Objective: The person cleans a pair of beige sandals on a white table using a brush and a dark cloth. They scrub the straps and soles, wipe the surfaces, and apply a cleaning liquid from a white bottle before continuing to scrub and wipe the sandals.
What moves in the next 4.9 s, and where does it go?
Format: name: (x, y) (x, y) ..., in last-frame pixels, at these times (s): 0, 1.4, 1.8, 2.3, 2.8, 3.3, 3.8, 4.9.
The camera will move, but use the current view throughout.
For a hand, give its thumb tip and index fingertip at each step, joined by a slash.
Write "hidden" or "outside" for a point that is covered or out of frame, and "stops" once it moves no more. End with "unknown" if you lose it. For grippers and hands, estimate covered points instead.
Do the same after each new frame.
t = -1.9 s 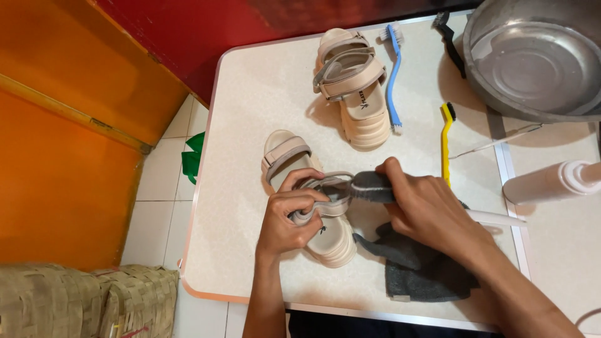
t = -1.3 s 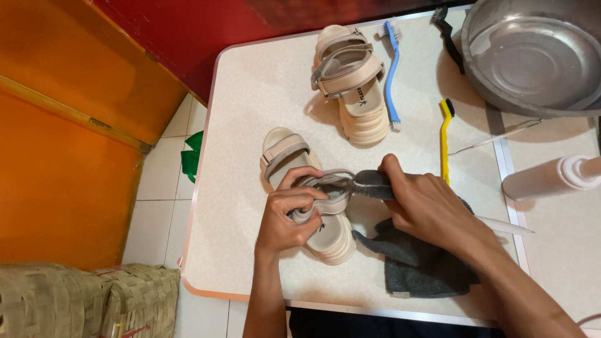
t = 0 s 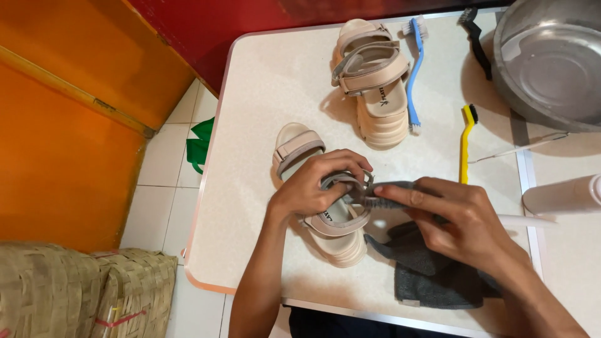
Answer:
grey scrub brush with white handle: (404, 197) (376, 238) (415, 212) (384, 236) (383, 228) (397, 224) (405, 221) (397, 211)
right hand: (407, 206)/(380, 188) (392, 239)/(353, 221) (419, 228)/(387, 208) (396, 243)/(357, 224) (402, 231)/(364, 218) (402, 231)/(369, 218) (417, 230)/(374, 217) (407, 216)/(381, 194)

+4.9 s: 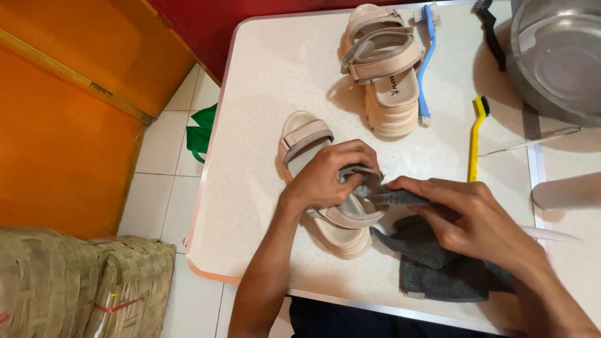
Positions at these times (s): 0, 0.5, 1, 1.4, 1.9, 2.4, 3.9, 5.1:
grey scrub brush with white handle: (409, 199) (423, 198) (425, 184) (424, 182) (398, 193) (413, 219) (403, 204) (413, 208)
left hand: (359, 173)/(376, 174) (348, 178)/(372, 179) (366, 183)/(358, 183) (351, 179)/(352, 180) (340, 180)/(348, 181) (338, 180)/(349, 181) (335, 183)/(347, 183) (333, 185)/(344, 186)
right hand: (419, 205)/(393, 182) (419, 204)/(396, 184) (416, 195)/(402, 170) (416, 194)/(403, 165) (404, 202)/(383, 175) (416, 222)/(386, 204) (419, 213)/(381, 185) (417, 216)/(387, 193)

